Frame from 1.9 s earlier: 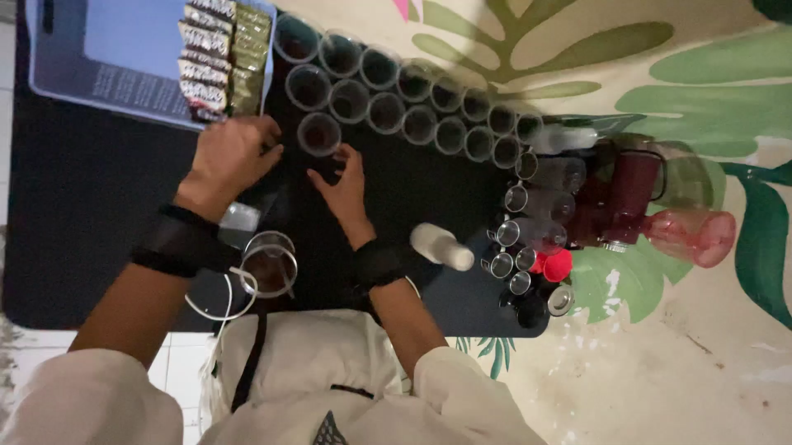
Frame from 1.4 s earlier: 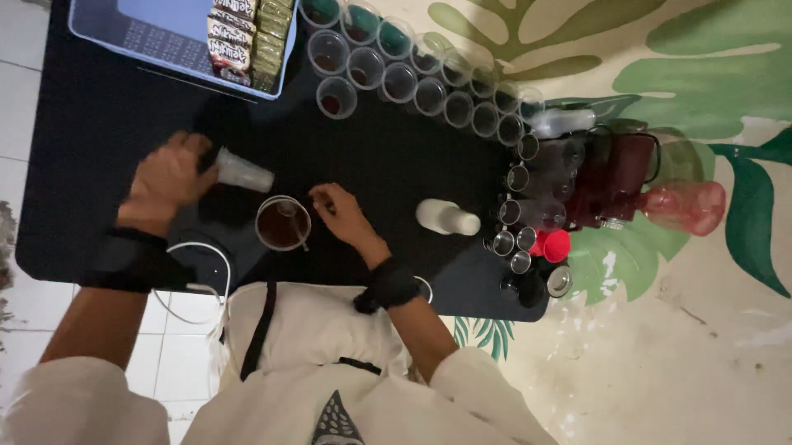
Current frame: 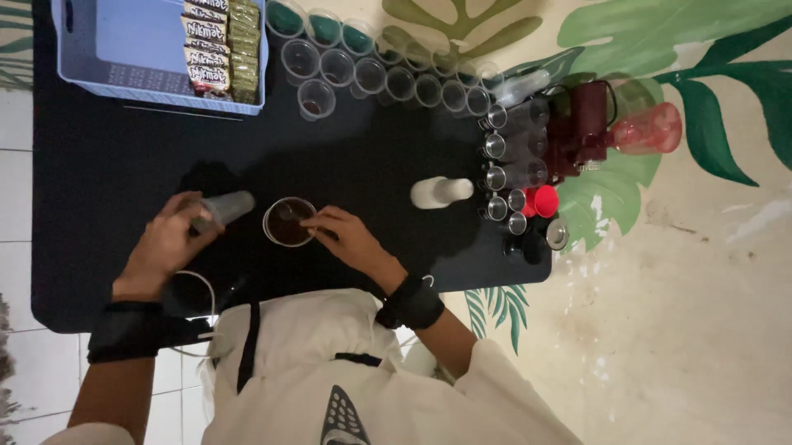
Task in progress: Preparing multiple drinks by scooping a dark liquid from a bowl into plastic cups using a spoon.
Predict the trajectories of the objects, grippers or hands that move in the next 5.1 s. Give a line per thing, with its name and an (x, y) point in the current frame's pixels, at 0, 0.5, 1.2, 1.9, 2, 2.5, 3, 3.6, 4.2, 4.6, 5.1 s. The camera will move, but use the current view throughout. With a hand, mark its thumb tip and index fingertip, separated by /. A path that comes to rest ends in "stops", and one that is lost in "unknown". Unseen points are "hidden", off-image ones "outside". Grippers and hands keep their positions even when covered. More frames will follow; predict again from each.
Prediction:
clear plastic cup: (218, 210) (210, 211) (265, 190) (272, 162) (243, 160) (221, 212) (222, 221) (226, 220) (242, 225) (258, 224) (258, 218)
clear plastic cup: (231, 205) (226, 206) (284, 188) (344, 181) (351, 188) (350, 197) stops
metal spoon: (297, 220) (295, 219) (308, 217) (308, 217) (308, 217) (308, 217) (308, 217) (306, 220) (323, 218) (315, 216) (300, 208)
left hand: (220, 231)/(207, 220) (218, 231)/(201, 195) (265, 213)/(270, 170) (270, 193)/(270, 142) (247, 189)/(245, 137) (226, 231)/(226, 189) (232, 240)/(231, 197) (237, 242)/(234, 196) (254, 249)/(250, 197) (264, 248)/(265, 196) (266, 243)/(266, 195)
right hand: (313, 236)/(301, 223) (309, 235)/(300, 223) (305, 213)/(310, 167) (343, 200)/(352, 169) (344, 207)/(354, 175) (342, 219)/(359, 178) (323, 239)/(327, 210) (317, 230)/(312, 217) (353, 218)/(348, 212) (348, 215)/(342, 211) (333, 216)/(327, 211)

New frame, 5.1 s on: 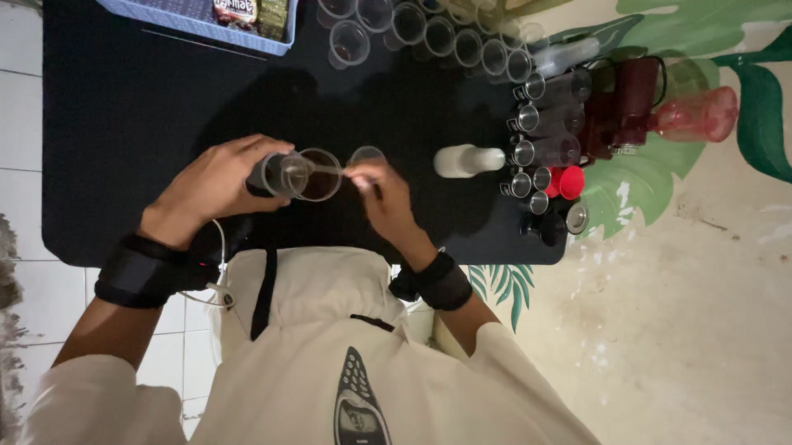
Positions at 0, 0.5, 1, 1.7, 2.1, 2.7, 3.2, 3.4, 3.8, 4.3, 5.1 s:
clear plastic cup: (277, 174) (267, 159) (260, 160) (267, 176) (284, 186) (261, 174) (255, 171) (258, 172) (259, 176) (284, 184) (271, 177)
metal spoon: (323, 168) (328, 169) (320, 173) (350, 175) (312, 194) (334, 176) (320, 178) (321, 178) (344, 174) (312, 192) (332, 181)
left hand: (283, 202)/(288, 150) (274, 187)/(273, 132) (267, 191)/(262, 134) (278, 202)/(276, 145) (289, 215)/(294, 156) (268, 201)/(270, 147) (262, 200)/(258, 145) (266, 200)/(261, 146) (268, 201)/(265, 152) (283, 212)/(287, 141) (275, 206)/(276, 147)
right hand: (356, 181)/(351, 175) (343, 170)/(342, 162) (335, 174)/(331, 167) (383, 176)/(379, 170) (339, 213)/(327, 203) (351, 178)/(350, 173) (333, 182)/(329, 172) (340, 179)/(336, 172) (375, 177)/(371, 170) (341, 216)/(329, 205) (348, 185)/(345, 177)

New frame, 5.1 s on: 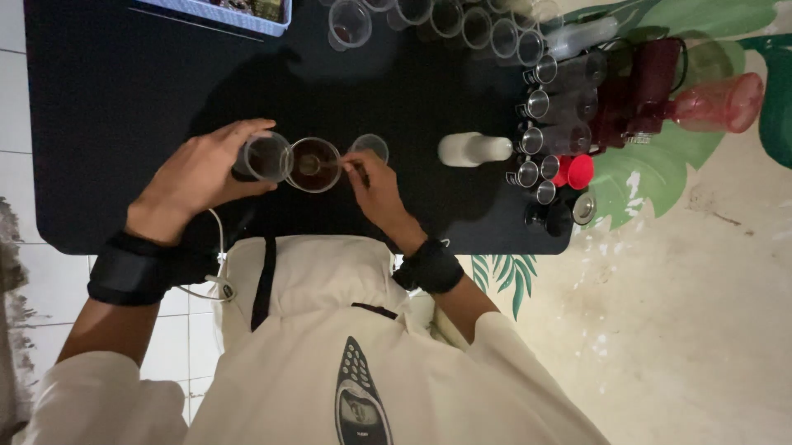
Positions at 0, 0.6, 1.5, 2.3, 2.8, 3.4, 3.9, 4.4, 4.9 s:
clear plastic cup: (265, 157) (259, 152) (279, 168) (257, 151) (256, 153) (276, 167) (268, 159) (253, 151) (251, 150)
metal spoon: (329, 163) (320, 165) (308, 177) (324, 161) (320, 162) (325, 169) (337, 160) (329, 157) (319, 159)
left hand: (269, 188)/(270, 125) (266, 184)/(260, 119) (282, 199)/(285, 135) (264, 184)/(261, 122) (263, 186)/(260, 121) (279, 201)/(283, 130) (273, 192)/(274, 125) (261, 185)/(257, 121) (257, 183)/(252, 119)
right hand: (346, 168)/(343, 159) (341, 169)/(336, 159) (340, 202)/(329, 192) (337, 167)/(335, 156) (343, 164)/(339, 158) (363, 180)/(357, 174) (373, 174)/(367, 168) (343, 164)/(340, 153) (336, 168)/(331, 157)

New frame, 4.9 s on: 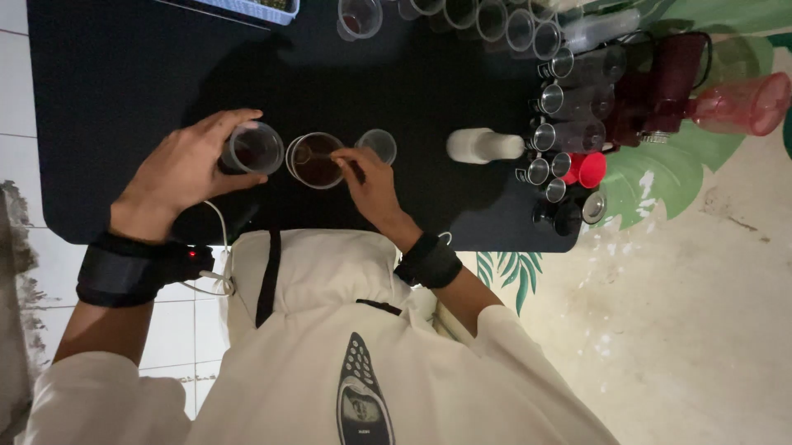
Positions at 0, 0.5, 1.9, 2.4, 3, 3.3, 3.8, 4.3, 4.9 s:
clear plastic cup: (252, 147) (258, 157) (253, 152) (255, 153) (264, 160) (270, 166) (255, 158) stops
metal spoon: (322, 156) (346, 158) (322, 152) (321, 155) (335, 161) (301, 179) (340, 159) (322, 153) (334, 158)
left hand: (258, 180)/(253, 115) (265, 187)/(263, 120) (257, 184)/(256, 117) (260, 187)/(257, 118) (267, 193)/(270, 124) (273, 199)/(280, 127) (259, 189)/(260, 123) stops
right hand: (339, 164)/(334, 153) (382, 165)/(377, 159) (334, 157)/(333, 149) (342, 161)/(337, 151) (379, 170)/(373, 161) (331, 201)/(319, 191) (359, 167)/(357, 158) (334, 161)/(332, 152) (361, 167)/(356, 157)

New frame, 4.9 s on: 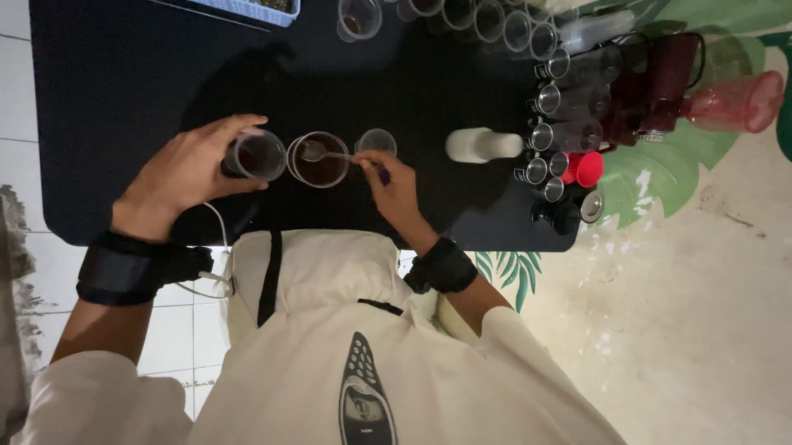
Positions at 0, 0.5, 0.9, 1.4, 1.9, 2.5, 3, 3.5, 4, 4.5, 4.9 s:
clear plastic cup: (256, 155) (276, 161) (278, 163) (263, 155) (259, 154) (262, 154) (278, 166) (260, 155) (254, 157) (256, 160) (257, 163)
metal spoon: (335, 155) (326, 171) (322, 164) (332, 153) (320, 149) (344, 161) (312, 178) (349, 152) (335, 162) (324, 170) (336, 165)
left hand: (260, 187)/(260, 119) (277, 195)/(281, 122) (278, 197)/(284, 124) (266, 188)/(267, 121) (261, 186)/(262, 118) (262, 186)/(267, 121) (280, 199)/(285, 127) (269, 191)/(264, 115) (259, 190)/(260, 125) stops
right hand: (362, 163)/(358, 153) (360, 188)/(355, 179) (352, 186)/(346, 177) (343, 159)/(343, 150) (330, 157)/(327, 151) (375, 171)/(370, 164) (334, 199)/(323, 190) (385, 161)/(378, 155) (356, 165)/(353, 157) (344, 172)/(338, 165) (369, 164)/(361, 161)

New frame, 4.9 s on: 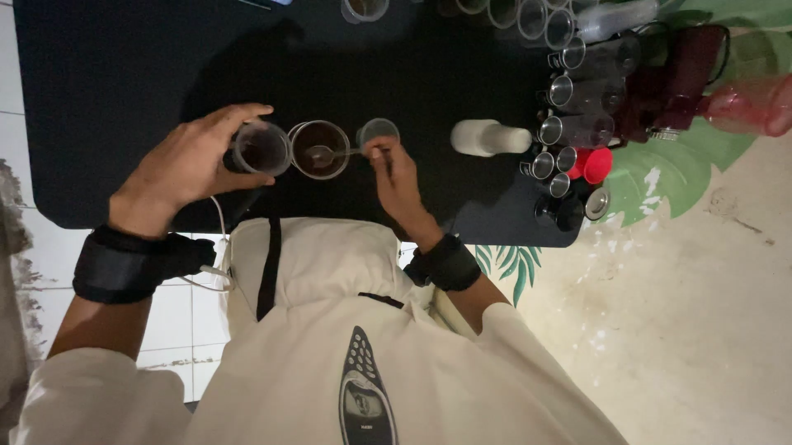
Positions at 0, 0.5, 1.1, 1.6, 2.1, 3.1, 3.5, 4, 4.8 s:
clear plastic cup: (260, 148) (282, 156) (274, 146) (268, 147) (270, 146) (282, 165) (293, 160) (267, 145) (268, 142)
metal spoon: (342, 153) (338, 152) (361, 138) (338, 152) (332, 155) (356, 153) (327, 162) (350, 149) (335, 149)
left hand: (264, 180)/(264, 110) (284, 191)/(294, 115) (275, 182)/(285, 110) (268, 181)/(276, 116) (272, 179)/(279, 115) (284, 200)/(298, 129) (291, 197)/(307, 119) (267, 178)/(277, 111) (268, 177)/(278, 109)
right hand: (376, 153)/(368, 150) (380, 157)/(371, 153) (396, 147)/(390, 142) (359, 156)/(356, 148) (356, 159)/(351, 152) (401, 160)/(391, 155) (356, 183)/(350, 174) (367, 156)/(366, 146) (359, 157)/(356, 149)

